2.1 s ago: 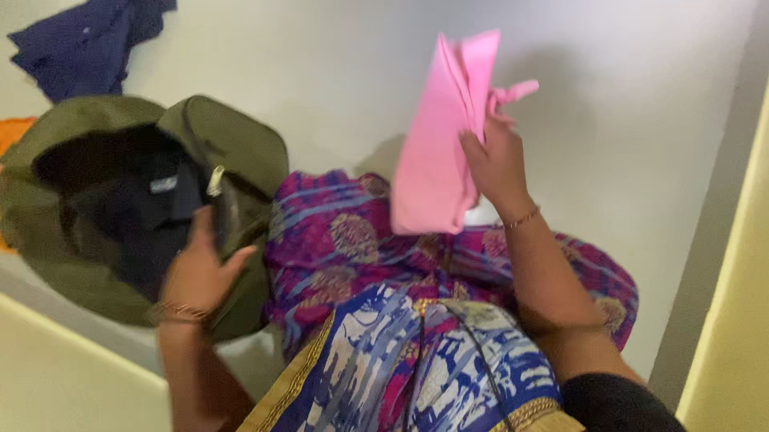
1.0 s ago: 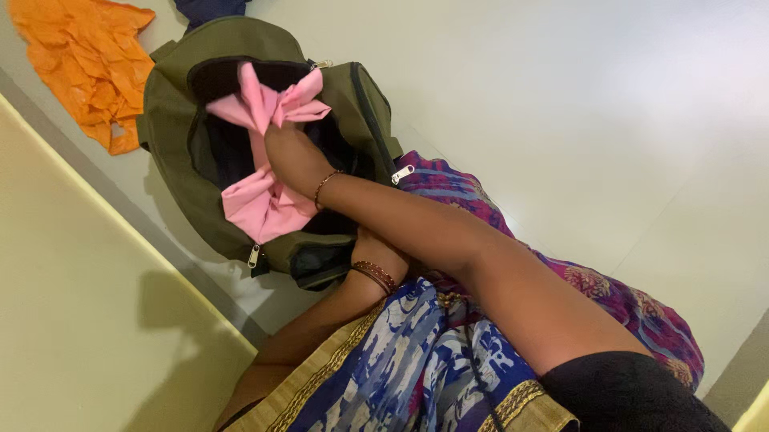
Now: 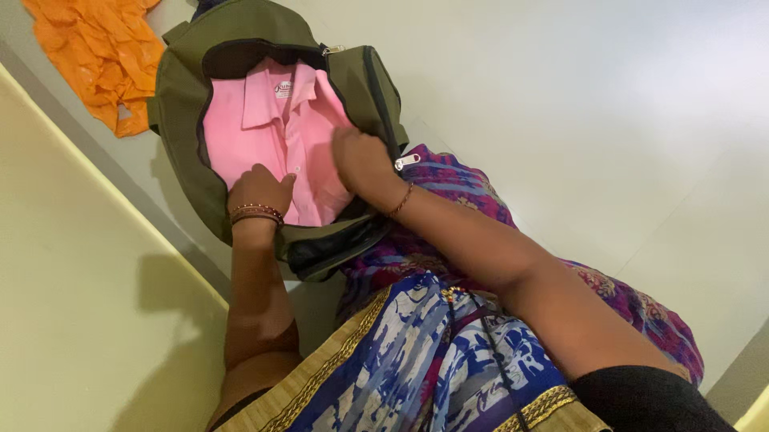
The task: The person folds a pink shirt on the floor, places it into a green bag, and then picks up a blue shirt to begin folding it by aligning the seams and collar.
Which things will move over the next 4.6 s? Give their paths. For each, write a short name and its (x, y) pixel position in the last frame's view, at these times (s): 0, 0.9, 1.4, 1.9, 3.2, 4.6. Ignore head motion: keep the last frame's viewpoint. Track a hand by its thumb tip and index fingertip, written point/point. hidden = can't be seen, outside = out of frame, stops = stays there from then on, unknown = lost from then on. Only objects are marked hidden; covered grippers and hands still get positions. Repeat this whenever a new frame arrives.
pink shirt: (276, 144) (280, 138) (295, 136) (291, 119) (293, 120) hidden
navy blue shirt: (207, 5) (207, 5) (207, 5) (207, 5) (207, 5) outside
left hand: (293, 178)/(264, 185) (240, 160)/(219, 133) (277, 135)/(265, 101) (334, 167)/(326, 168) (286, 173)/(277, 170) outside
right hand: (346, 153)/(349, 144) (306, 231)/(315, 223) (351, 166)/(338, 131) (363, 151)/(361, 134) (507, 136)/(518, 123) (537, 144)/(557, 125)

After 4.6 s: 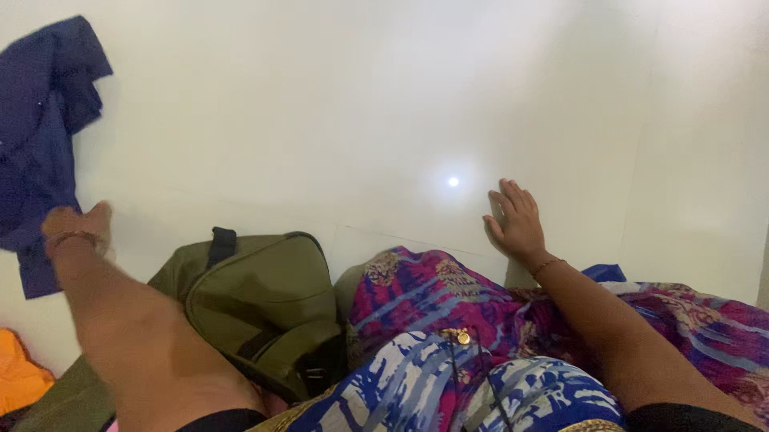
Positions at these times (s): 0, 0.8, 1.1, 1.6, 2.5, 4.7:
navy blue shirt: (46, 138) (440, 134) (532, 154) (531, 196) (595, 222) hidden
left hand: (105, 210)/(60, 223) (512, 155)/(519, 159) (493, 249)/(484, 223) (418, 209)/(414, 206) (507, 254)/(491, 246) unknown
right hand: (488, 217)/(493, 192) (485, 230)/(489, 204) (474, 233)/(470, 216) (600, 279)/(589, 251) (558, 245)/(565, 236) unknown

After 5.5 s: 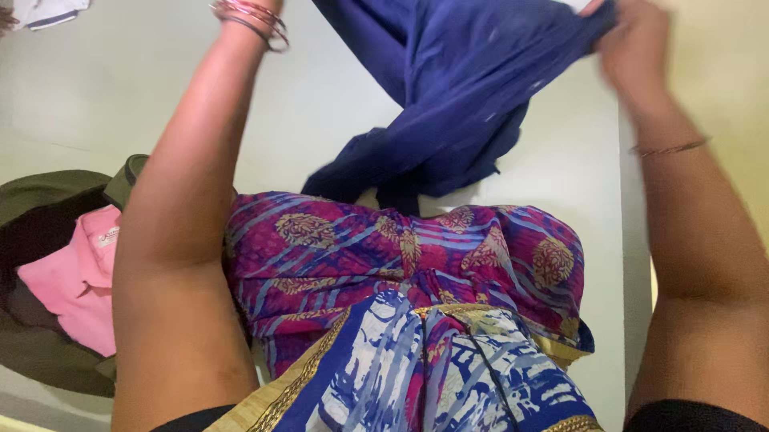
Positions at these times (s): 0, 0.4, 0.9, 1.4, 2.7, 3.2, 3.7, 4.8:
navy blue shirt: (451, 90) (453, 85) (413, 138) (400, 162) (392, 181) (397, 179) stops
left hand: (347, 2)/(348, 1) (318, 13)/(315, 13) (303, 26)/(292, 31) (316, 51)/(301, 67) (412, 173)/(403, 159) (404, 168)/(395, 148) (410, 168)/(397, 143) (409, 168)/(399, 154)
right hand: (606, 30)/(587, 17) (628, 18)/(617, 10) (568, 62)/(570, 47) (483, 127)/(492, 110) (422, 168)/(421, 177) (415, 172)/(417, 176) (418, 169)/(422, 172) (414, 169)/(412, 172)

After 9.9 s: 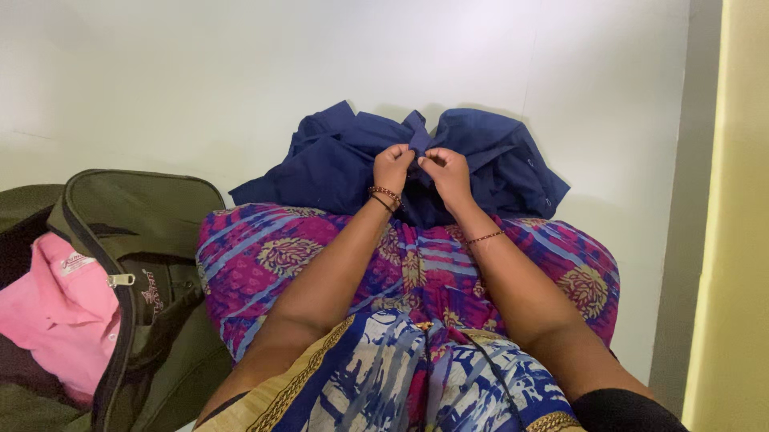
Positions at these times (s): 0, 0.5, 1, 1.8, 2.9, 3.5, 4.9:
left hand: (413, 150)/(416, 151) (414, 147)/(402, 132) (413, 147)/(403, 136) (412, 149)/(400, 135) (415, 148)/(404, 131) (428, 156)/(422, 148) (419, 144)/(415, 139)
right hand: (421, 159)/(422, 161) (421, 153)/(425, 150) (421, 152)/(420, 155) (421, 152)/(423, 159) (426, 144)/(423, 155) (457, 126)/(450, 138) (432, 146)/(435, 152)

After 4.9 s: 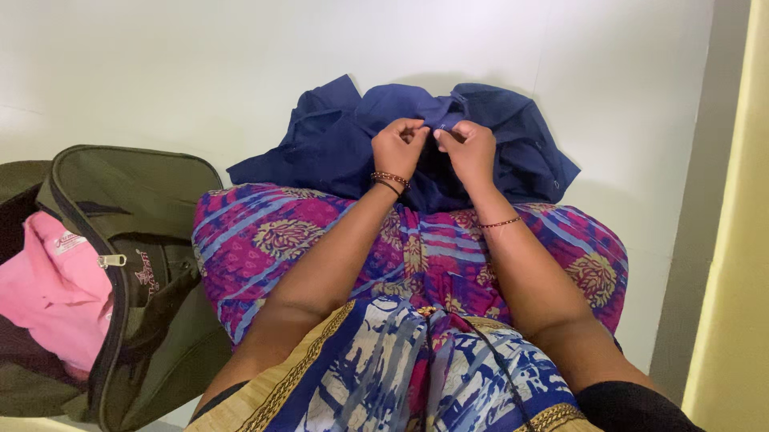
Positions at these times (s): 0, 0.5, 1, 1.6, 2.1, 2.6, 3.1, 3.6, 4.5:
left hand: (425, 128)/(420, 123) (428, 129)/(425, 125) (424, 128)/(421, 128) (428, 134)/(426, 132) (418, 127)/(421, 139) (416, 128)/(419, 141) (419, 130)/(419, 141) (419, 130)/(417, 136) (422, 138)/(423, 132)
right hand: (438, 131)/(441, 137) (436, 132)/(443, 139) (440, 132)/(435, 134) (435, 136)/(443, 138) (423, 140)/(432, 128) (424, 142)/(430, 132) (429, 137)/(431, 131) (430, 130)/(430, 141) (453, 114)/(450, 112)

